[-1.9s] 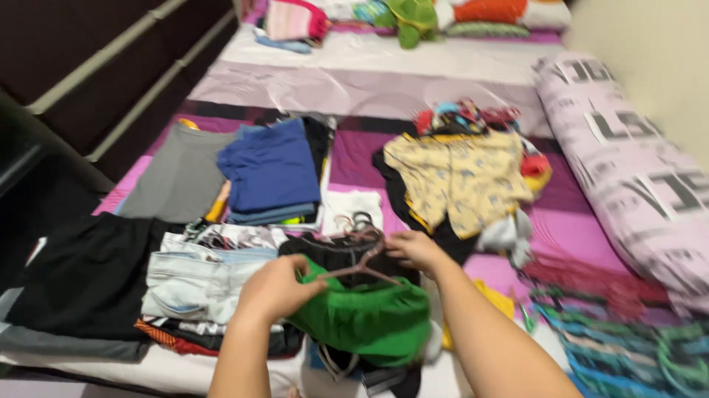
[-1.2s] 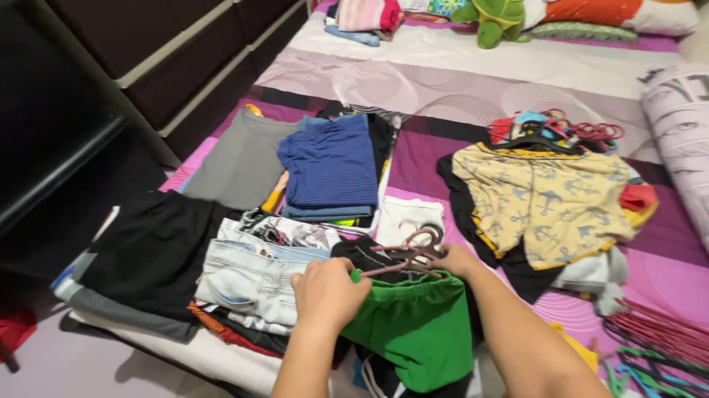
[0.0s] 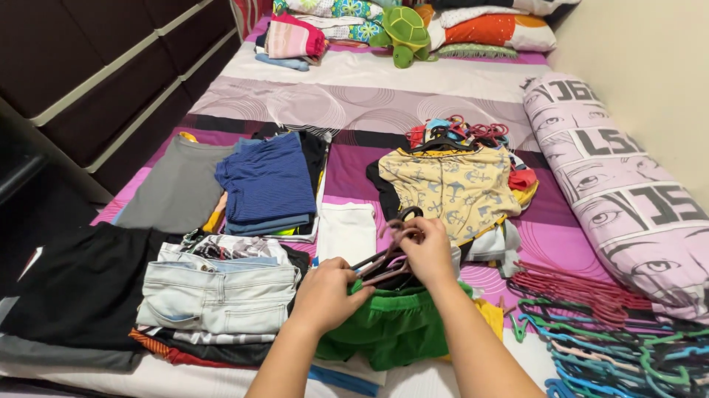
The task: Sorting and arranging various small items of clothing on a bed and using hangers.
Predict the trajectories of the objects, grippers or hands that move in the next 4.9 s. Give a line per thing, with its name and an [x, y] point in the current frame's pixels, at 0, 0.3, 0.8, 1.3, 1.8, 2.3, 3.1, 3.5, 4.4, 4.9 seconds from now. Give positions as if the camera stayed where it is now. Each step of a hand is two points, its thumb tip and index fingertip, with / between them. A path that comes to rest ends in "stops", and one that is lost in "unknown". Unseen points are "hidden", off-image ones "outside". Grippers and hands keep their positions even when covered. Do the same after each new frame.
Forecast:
green shorts: [388, 326] [395, 321] [386, 319] [338, 335] [335, 316] [329, 306] [340, 331] [328, 338] [251, 303] [328, 353]
bunch of pink hangers: [390, 263] [402, 261] [469, 257] [515, 235] [577, 217] [605, 238] [598, 276] [582, 302] stops
bunch of black hangers: [393, 249] [378, 268] [391, 295] [404, 324] [404, 324] [404, 324] [404, 324] [403, 326] [429, 193] [387, 239]
gray cartoon-print shorts: hidden hidden hidden [427, 280] [427, 280] [427, 280] [427, 280] [427, 280] [420, 233] [400, 278]
black shorts with white trim: [377, 276] [358, 281] [376, 309] [396, 339] stops
plain black garment: hidden hidden hidden [384, 273] [384, 273] [384, 273] [384, 273] [384, 273] [337, 189] [331, 216]
left hand: [371, 293]/[354, 284] [357, 301]/[345, 267] [341, 275]/[344, 275] [331, 278]/[339, 267] [344, 276]/[338, 258] [339, 266]/[335, 257] [330, 249]/[330, 245] [329, 259]/[324, 255] [316, 235]/[306, 234] [322, 238]/[297, 216]
right hand: [399, 235]/[407, 228] [426, 230]/[419, 227] [490, 238]/[485, 238] [522, 227]/[504, 226] [503, 217]/[497, 211] [598, 240]/[585, 238] [591, 297]/[589, 278] [411, 323]/[387, 298] [464, 190]/[460, 184] [442, 226]/[426, 210]

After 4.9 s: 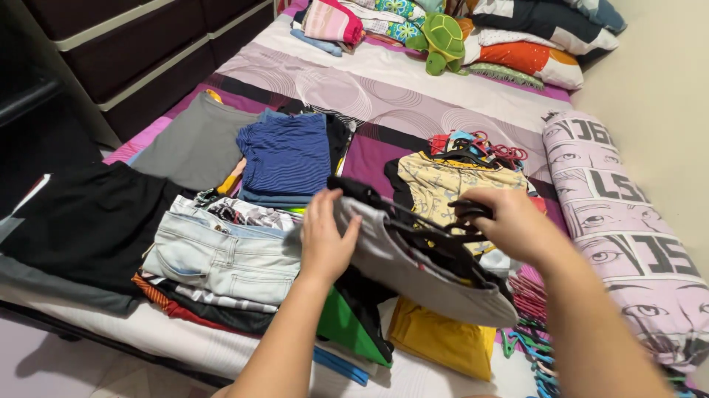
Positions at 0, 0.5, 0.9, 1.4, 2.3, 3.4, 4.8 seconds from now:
bunch of black hangers: [432, 227] [456, 239] [500, 226] [458, 253] [441, 239] [337, 231] outside
gray cartoon-print shorts: [421, 271] [413, 279] [393, 258] [391, 297] [412, 294] stops
plain black garment: [371, 199] [380, 222] [414, 225] [408, 256] [401, 266] [366, 251] [366, 251]
left hand: [357, 219]/[337, 194] [378, 250]/[377, 245] [301, 212]/[300, 216] [372, 239]/[374, 234] [390, 260]/[380, 201] [338, 236]/[320, 230] [532, 342]/[534, 315]
right hand: [474, 227]/[461, 210] [487, 211]/[485, 207] [569, 220]/[554, 222] [533, 214]/[516, 217] [474, 216]/[460, 221] [471, 244]/[465, 240] [582, 320]/[546, 321]

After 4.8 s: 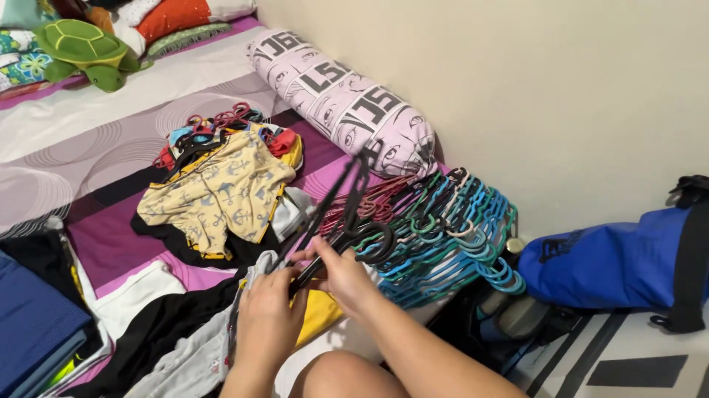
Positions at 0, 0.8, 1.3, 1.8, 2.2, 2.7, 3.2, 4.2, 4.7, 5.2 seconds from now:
bunch of black hangers: [338, 232] [408, 238] [423, 223] [419, 200] [413, 185] [344, 264] stops
gray cartoon-print shorts: [211, 337] [211, 337] [211, 337] [211, 337] [211, 337] [211, 337] [218, 345] [178, 358] [159, 325] [166, 358]
left hand: [307, 289]/[295, 266] [264, 289]/[249, 251] [236, 374]/[234, 362] [229, 374]/[223, 362] [234, 373]/[227, 362] [212, 350]/[188, 328] [133, 351]/[133, 352] [101, 377]/[109, 359] outside/[17, 394] [75, 389]/[120, 355]
right hand: [324, 235]/[313, 253] [403, 223]/[394, 226] [431, 229]/[429, 231] [428, 214]/[423, 217] [428, 184]/[417, 191] [427, 184]/[403, 211] [246, 325]/[218, 332] [120, 352]/[111, 351] [194, 234]/[186, 243] [130, 352]/[119, 351]

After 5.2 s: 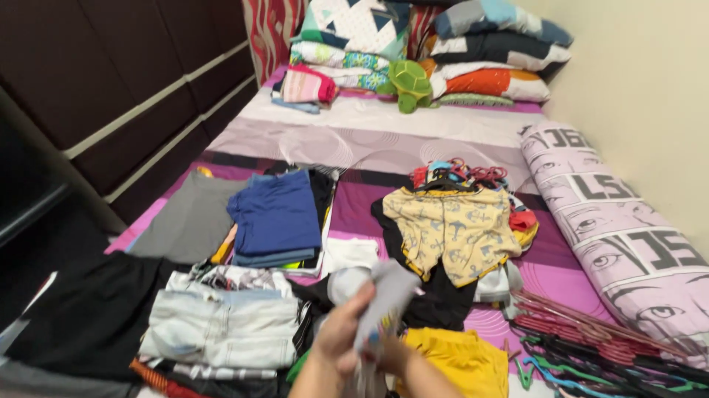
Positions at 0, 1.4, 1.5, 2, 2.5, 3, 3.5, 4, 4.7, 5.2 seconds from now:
gray cartoon-print shorts: [377, 310] [396, 267] [375, 290] [372, 299] [401, 332] [374, 271] [368, 281] [388, 273] [428, 260] [409, 253]
left hand: [365, 284]/[391, 285] [276, 271]/[291, 252] [254, 272]/[264, 248] [339, 274]/[375, 263] [399, 329]/[419, 310] [281, 253]/[295, 244] [357, 284]/[358, 276] [406, 188]/[394, 191] [325, 188]/[328, 169] [299, 155]/[289, 151]
right hand: [375, 287]/[365, 280] [502, 240]/[495, 231] [485, 261]/[480, 257] [369, 291]/[358, 293] [417, 289]/[391, 287] [468, 242]/[469, 222] [335, 318]/[335, 286] [374, 288]/[379, 263] [472, 213]/[489, 184] [489, 259]/[483, 245]

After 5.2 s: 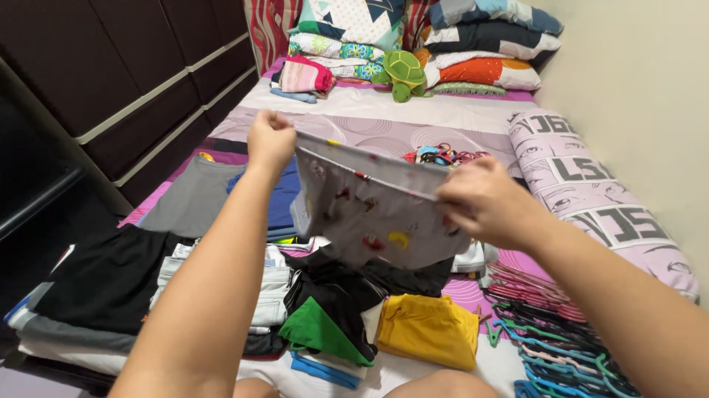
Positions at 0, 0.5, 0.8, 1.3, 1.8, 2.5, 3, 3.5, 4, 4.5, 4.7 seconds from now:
gray cartoon-print shorts: [377, 210] [388, 211] [414, 220] [408, 233] [444, 270] [465, 301] [442, 316] [451, 307] [529, 276] [432, 295] [438, 298]
folded yellow shorts: [428, 329] [428, 329] [428, 329] [428, 329] [428, 329] [428, 329] [428, 329] [414, 343] [437, 328] [424, 371] [429, 379]
left hand: [288, 133]/[280, 130] [320, 133]/[323, 142] [336, 163]/[341, 170] [401, 196]/[400, 211] [400, 215]/[411, 216] [404, 316]/[407, 313] [404, 327]/[385, 314] [390, 346]/[381, 354] [402, 344]/[401, 343] [402, 383]/[383, 364] [395, 387]/[377, 359]
right hand: [445, 215]/[442, 204] [490, 169]/[493, 161] [528, 170]/[517, 166] [413, 204]/[408, 203] [447, 254]/[455, 239] [475, 374]/[469, 349] [453, 333]/[457, 325] [415, 342]/[411, 314] [568, 266]/[538, 259] [408, 344]/[404, 313] [419, 357]/[415, 330]

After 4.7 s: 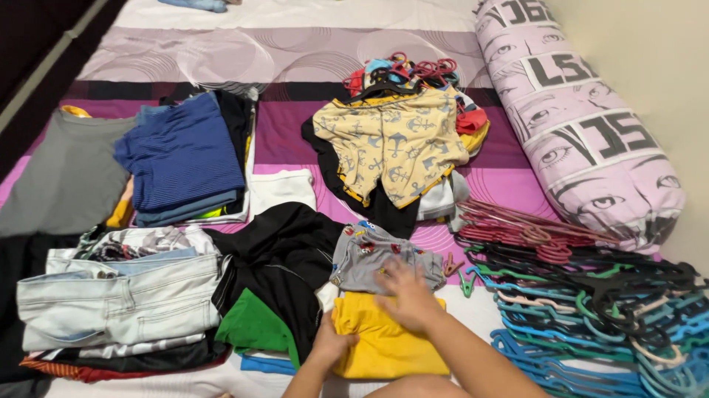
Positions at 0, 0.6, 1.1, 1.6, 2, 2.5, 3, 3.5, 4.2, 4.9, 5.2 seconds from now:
gray cartoon-print shorts: [385, 260] [385, 256] [377, 248] [353, 300] stops
black shorts with white trim: [275, 282] [275, 282] [275, 282] [281, 260] [240, 321] [190, 282] [234, 306] [213, 291] [207, 277] [362, 355] [321, 277]
folded yellow shorts: [388, 336] [368, 326] stops
left hand: [357, 336]/[337, 310] [350, 291]/[327, 276] [328, 240]/[315, 232] [291, 232]/[305, 234] [221, 216]/[259, 199] [131, 192]/[142, 174] [270, 229]/[278, 220] [252, 217]/[264, 217] [175, 211]/[208, 197] [358, 275]/[378, 290] [241, 204]/[296, 167]
right hand: [377, 308]/[370, 280] [444, 263]/[440, 250] [425, 249]/[429, 237] [321, 257]/[309, 221] [297, 242]/[287, 252] [317, 179]/[292, 196] [277, 216]/[278, 205] [277, 228]/[281, 225] [305, 180]/[291, 172] [421, 206]/[388, 195] [398, 220]/[374, 194]

